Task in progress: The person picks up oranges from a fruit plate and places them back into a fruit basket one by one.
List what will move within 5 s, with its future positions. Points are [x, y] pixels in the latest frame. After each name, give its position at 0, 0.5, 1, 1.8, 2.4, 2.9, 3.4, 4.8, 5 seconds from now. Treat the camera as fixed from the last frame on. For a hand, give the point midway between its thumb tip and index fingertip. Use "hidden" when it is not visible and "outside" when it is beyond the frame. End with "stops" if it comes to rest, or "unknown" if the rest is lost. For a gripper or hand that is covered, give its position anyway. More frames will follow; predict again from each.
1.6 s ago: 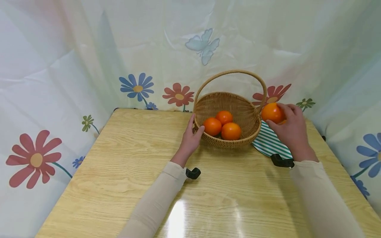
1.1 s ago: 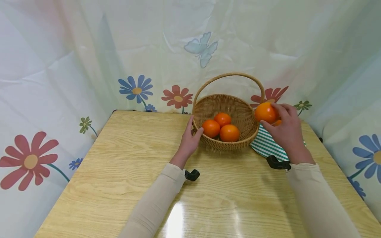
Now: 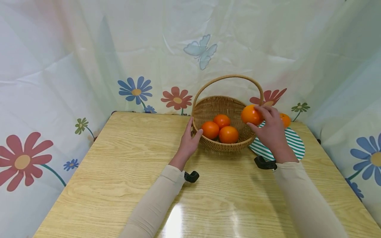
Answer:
orange: [252, 116] [249, 118] [236, 119] stops
right hand: [260, 115] [255, 118] [257, 121] [265, 122] [270, 120] [274, 118] [278, 117] [284, 117] [284, 118]

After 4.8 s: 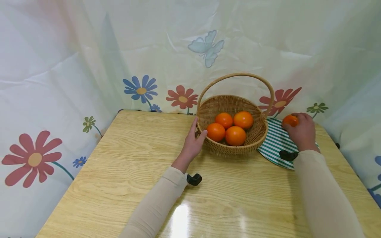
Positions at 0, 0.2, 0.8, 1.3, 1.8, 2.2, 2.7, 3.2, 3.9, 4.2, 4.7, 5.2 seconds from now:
orange: [291, 122] [291, 122] [290, 122] [289, 122] [288, 123] [287, 124] [286, 126] [284, 126] [283, 128] [284, 127] [283, 125] [283, 123]
right hand: [298, 119] [298, 120] [297, 120] [297, 121] [296, 120] [295, 121] [294, 121] stops

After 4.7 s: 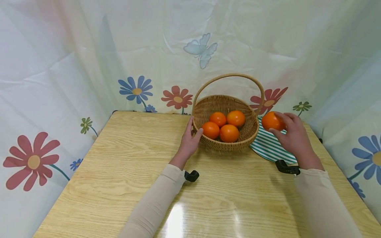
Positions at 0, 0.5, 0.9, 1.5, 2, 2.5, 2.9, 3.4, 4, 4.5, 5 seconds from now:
orange: [273, 122] [273, 120] [269, 118] [260, 117] [251, 117] [243, 122] [238, 124] [233, 128] [220, 136] stops
right hand: [281, 121] [281, 120] [278, 119] [268, 118] [259, 118] [251, 121] [246, 123] [242, 127] [244, 130] [246, 132] [249, 132]

